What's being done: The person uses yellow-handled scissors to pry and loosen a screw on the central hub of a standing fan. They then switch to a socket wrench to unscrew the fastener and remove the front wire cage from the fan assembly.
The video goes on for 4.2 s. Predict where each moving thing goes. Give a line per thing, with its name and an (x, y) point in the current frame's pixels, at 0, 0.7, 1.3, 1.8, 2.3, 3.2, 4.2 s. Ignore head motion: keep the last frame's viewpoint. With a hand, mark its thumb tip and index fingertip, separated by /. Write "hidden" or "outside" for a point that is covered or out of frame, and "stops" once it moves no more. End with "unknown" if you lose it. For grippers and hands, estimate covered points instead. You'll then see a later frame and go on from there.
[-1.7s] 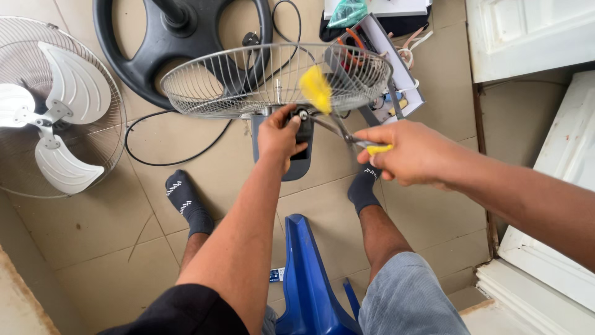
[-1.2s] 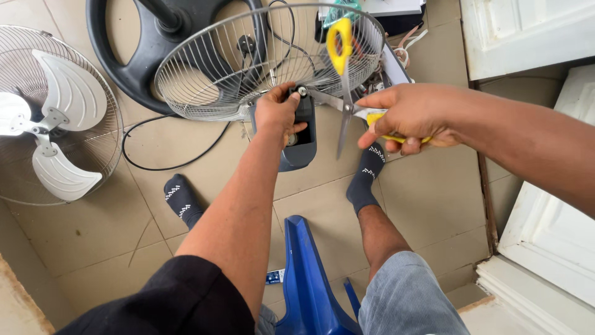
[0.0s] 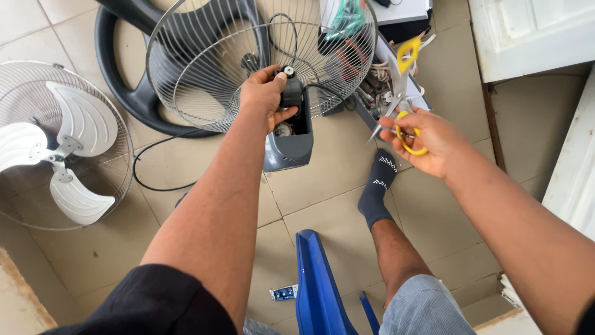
yellow-handled scissors: (400, 98) (359, 120) stops
fan motor head with wire cage: (271, 79) (266, 89) (242, 93) (233, 111) (257, 197) (275, 180) (253, 224)
left hand: (284, 74)/(283, 69) (272, 87)/(274, 79) (242, 134)/(214, 135) (255, 166)/(223, 166) (165, 203)/(202, 206) (257, 237)/(221, 217) (288, 153)/(276, 137)
right hand: (401, 124)/(398, 113) (353, 58)/(386, 23) (278, 48)/(307, 18) (273, 84)/(303, 36) (301, 208)/(318, 182) (361, 240)/(357, 228) (316, 144)/(293, 153)

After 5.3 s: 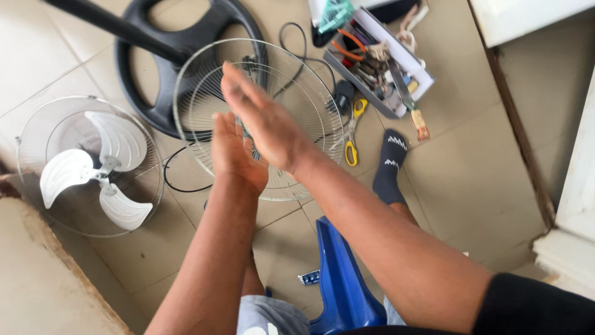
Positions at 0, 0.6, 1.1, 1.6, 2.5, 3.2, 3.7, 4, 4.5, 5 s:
left hand: (217, 106)/(235, 113) outside unknown
right hand: (230, 98)/(227, 80) (109, 165)/(115, 161) unknown

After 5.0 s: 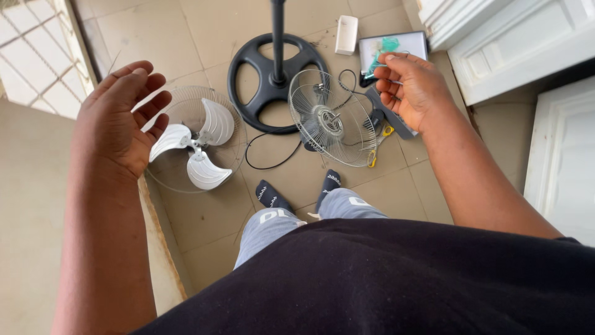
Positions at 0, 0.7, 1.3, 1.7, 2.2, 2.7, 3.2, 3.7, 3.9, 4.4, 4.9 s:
fan motor head with wire cage: (327, 123) (327, 123) (327, 123) (327, 123) (327, 123) (327, 123) (327, 123) (328, 110) (321, 111) (321, 117) (327, 113)
left hand: (142, 74)/(148, 67) (309, 49)/(312, 46) (280, 97)/(283, 96) (290, 116)/(290, 113) (263, 118)/(262, 120) (285, 119)/(290, 116) (301, 118)/(304, 115) (293, 119)/(296, 117) (295, 122)/(298, 121) (320, 117)/(302, 129) (326, 126)/(304, 126)
right hand: (389, 60)/(383, 61) (419, 70)/(411, 68) (366, 107)/(361, 107) (326, 123)/(322, 124) (323, 118)/(326, 133) (325, 132)/(321, 134) (313, 152)/(321, 141) (318, 146)/(322, 138) (325, 125)/(330, 123) (326, 133)/(330, 131) (330, 147)/(332, 134)

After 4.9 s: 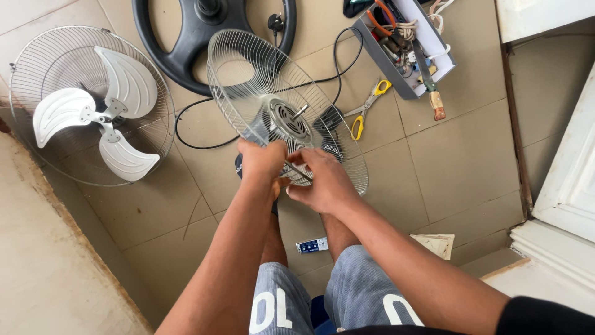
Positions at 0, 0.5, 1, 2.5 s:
fan motor head with wire cage: (284, 121) (274, 126) (249, 148) (222, 127)
left hand: (282, 146)/(248, 137) (288, 128)/(263, 127) (253, 146)/(257, 146) (262, 131)/(267, 143)
right hand: (289, 185)/(292, 160) (299, 167)/(302, 157) (313, 152)/(297, 145) (288, 163)/(272, 145)

